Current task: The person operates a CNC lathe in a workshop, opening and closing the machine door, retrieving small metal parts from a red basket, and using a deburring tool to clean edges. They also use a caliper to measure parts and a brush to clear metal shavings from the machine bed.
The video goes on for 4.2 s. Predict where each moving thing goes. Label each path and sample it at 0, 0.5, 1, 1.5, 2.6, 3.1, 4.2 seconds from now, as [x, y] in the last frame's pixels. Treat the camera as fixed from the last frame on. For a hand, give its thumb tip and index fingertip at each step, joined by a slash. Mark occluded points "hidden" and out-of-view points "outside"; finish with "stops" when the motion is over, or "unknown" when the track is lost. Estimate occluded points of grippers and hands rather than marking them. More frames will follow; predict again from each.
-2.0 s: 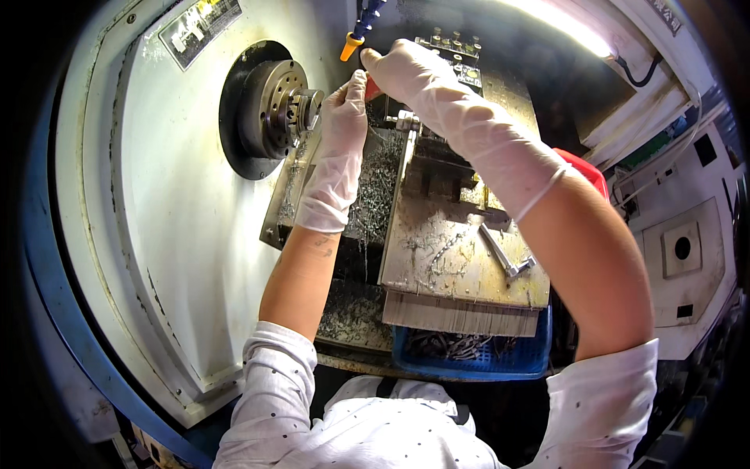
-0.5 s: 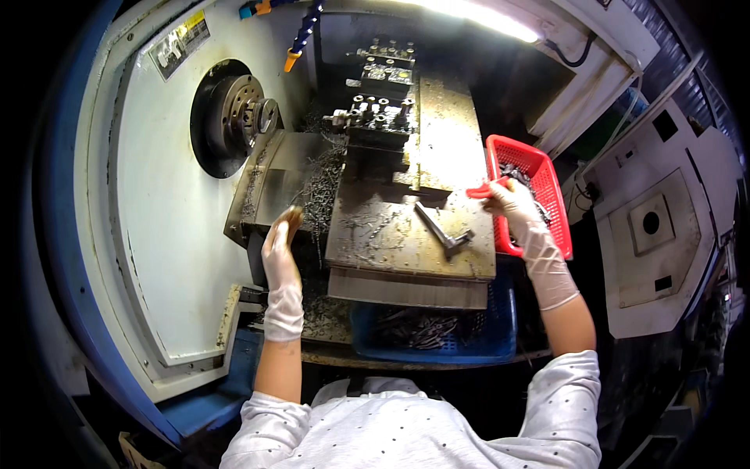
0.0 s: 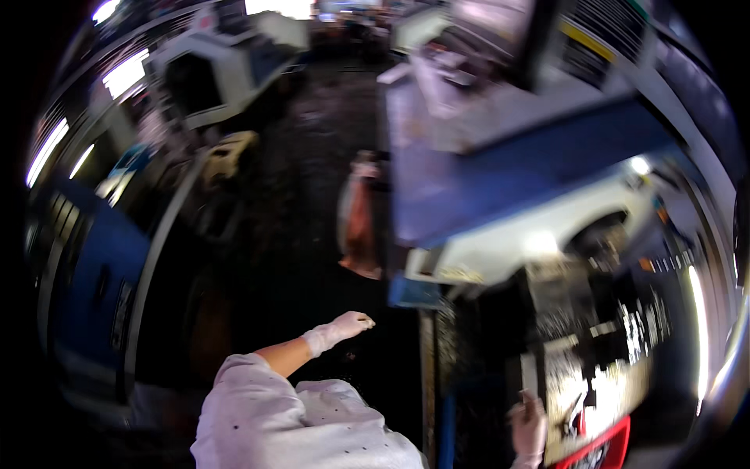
left hand: [370, 325]/[373, 327] [222, 284]/[227, 280] [155, 233]/[156, 232] [104, 222]/[103, 228] [122, 191]/[115, 190] [106, 218]/[105, 220] [254, 119]/[256, 117]
right hand: [533, 403]/[533, 398] [323, 301]/[325, 299] [281, 238]/[284, 239] [224, 190]/[226, 189] [222, 196]/[227, 197] [224, 194]/[229, 195] [317, 123]/[322, 126]

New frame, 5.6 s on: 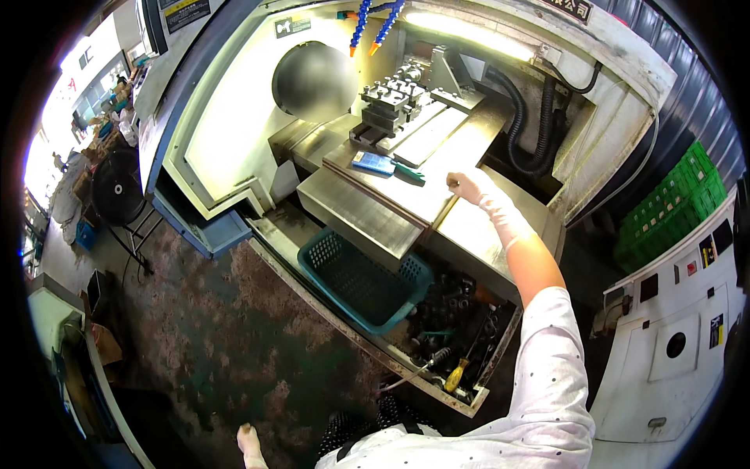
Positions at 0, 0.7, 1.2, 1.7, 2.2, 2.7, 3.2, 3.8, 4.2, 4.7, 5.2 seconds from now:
small yellow-handled key wrench: hidden hidden hidden hidden hidden hidden hidden [689, 407] [693, 366] stops
left hand: [249, 424]/[245, 419] outside unknown
right hand: [447, 190]/[446, 183] outside unknown

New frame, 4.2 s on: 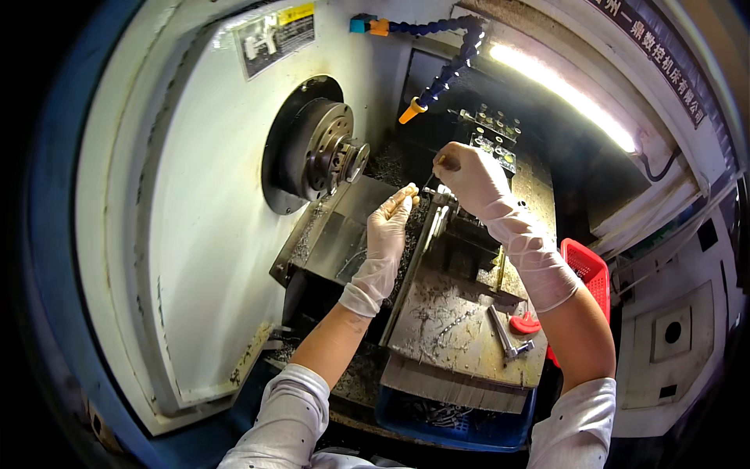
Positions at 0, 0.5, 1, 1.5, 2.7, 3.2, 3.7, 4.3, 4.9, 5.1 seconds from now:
small yellow-handled key wrench: [441, 166] [435, 169] [438, 169] [430, 183] hidden hidden hidden hidden [433, 149] hidden
left hand: [405, 197]/[408, 186] [409, 192]/[414, 185] [410, 194]/[417, 188] [410, 195]/[416, 187] [423, 182]/[428, 175] [417, 182]/[420, 173] [422, 182]/[426, 172] [422, 182]/[422, 174] [423, 154]/[432, 138] [437, 132]/[456, 140]
right hand: [436, 167]/[438, 163] [435, 168]/[438, 167] [438, 168]/[442, 167] [441, 180]/[445, 180] [440, 163]/[445, 164] [436, 166]/[439, 165] [439, 171]/[439, 169] [426, 176]/[434, 173] [426, 179]/[435, 178] [437, 180]/[439, 178]

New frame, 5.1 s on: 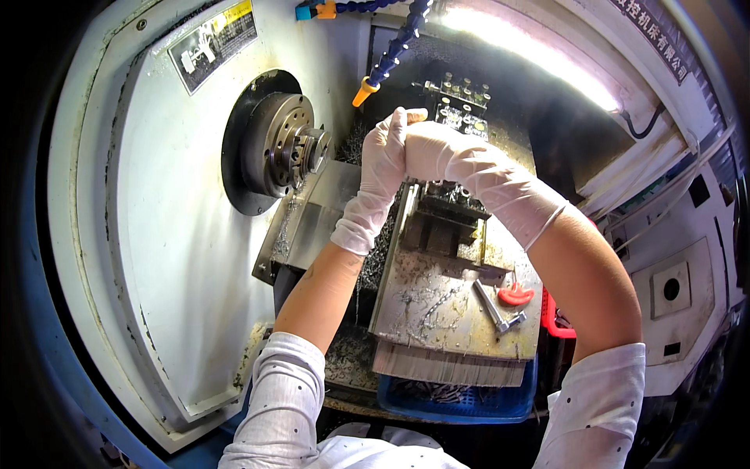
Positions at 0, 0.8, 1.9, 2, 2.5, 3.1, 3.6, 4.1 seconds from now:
small yellow-handled key wrench: hidden hidden hidden hidden hidden hidden [376, 144] [319, 119]
left hand: [398, 110]/[422, 115] [400, 165]/[391, 129] [404, 160]/[401, 147] [406, 159]/[400, 146] [410, 162]/[394, 150] [411, 164]/[394, 139] [389, 151]/[390, 139] [330, 123]/[327, 114]
right hand: [407, 159]/[409, 157] [407, 153]/[409, 154] [403, 162]/[398, 154] [406, 164]/[401, 156] [404, 165]/[403, 159] [403, 163]/[403, 155] [489, 203]/[499, 177] [538, 377]/[543, 375]

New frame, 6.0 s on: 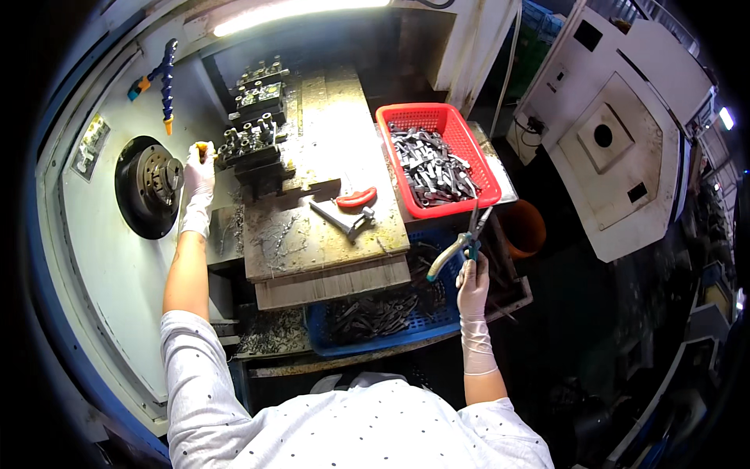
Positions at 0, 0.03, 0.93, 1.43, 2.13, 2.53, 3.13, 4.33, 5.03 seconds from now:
small yellow-handled key wrench: [203, 149] [201, 150] [202, 152] [214, 147] [222, 144] [222, 141] [219, 145] [227, 136] [194, 142]
teal-handled needle-nose pliers: [468, 240] [469, 241] [478, 255] [390, 197] [233, 120] [225, 122] [222, 129] [213, 116] [241, 76]
left hand: [210, 145]/[208, 149] [210, 146]/[208, 149] [210, 145]/[209, 149] [218, 145]/[215, 145] [228, 147]/[227, 143] [228, 145]/[226, 139] [226, 146]/[224, 138] [232, 135]/[224, 135] [198, 146]/[199, 137]
right hand: [472, 261]/[471, 252] [471, 260]/[473, 251] [471, 266]/[467, 262] [401, 220]/[390, 207] [278, 125]/[269, 99] [265, 127]/[259, 102] [262, 126]/[257, 105] [242, 87]/[225, 93] [286, 80]/[268, 61]

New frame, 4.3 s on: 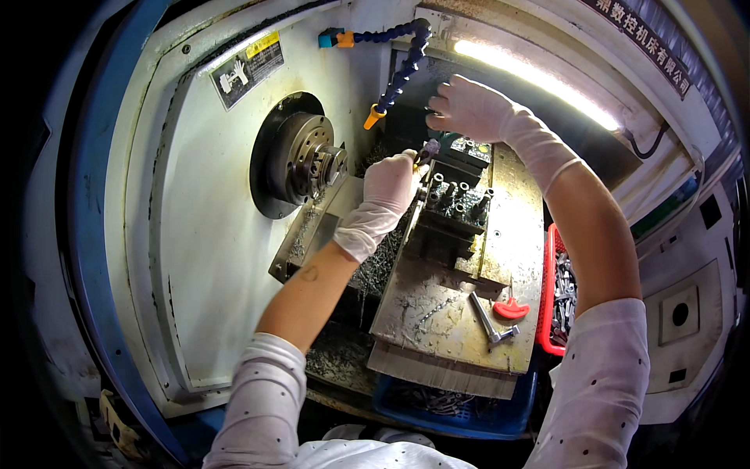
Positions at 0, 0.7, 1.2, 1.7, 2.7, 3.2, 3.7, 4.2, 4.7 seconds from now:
small yellow-handled key wrench: [415, 165] [379, 149] [388, 162] [393, 162] stops
teal-handled needle-nose pliers: [431, 145] [507, 142] [521, 261] [512, 288] hidden hidden hidden hidden hidden
left hand: [423, 169]/[411, 160] [382, 157]/[387, 146] [386, 167]/[387, 155] [392, 171]/[392, 161] [394, 173]/[392, 162] [390, 172]/[395, 161] [393, 173]/[391, 161] [399, 179]/[398, 170] [397, 182]/[400, 176]
right hand: [458, 127]/[437, 120] [522, 166]/[518, 134] [516, 274]/[534, 263] [451, 188]/[455, 166] [398, 163]/[405, 158] [398, 162]/[406, 160] [393, 169]/[400, 160] [399, 160]/[405, 155] [397, 159]/[403, 154]

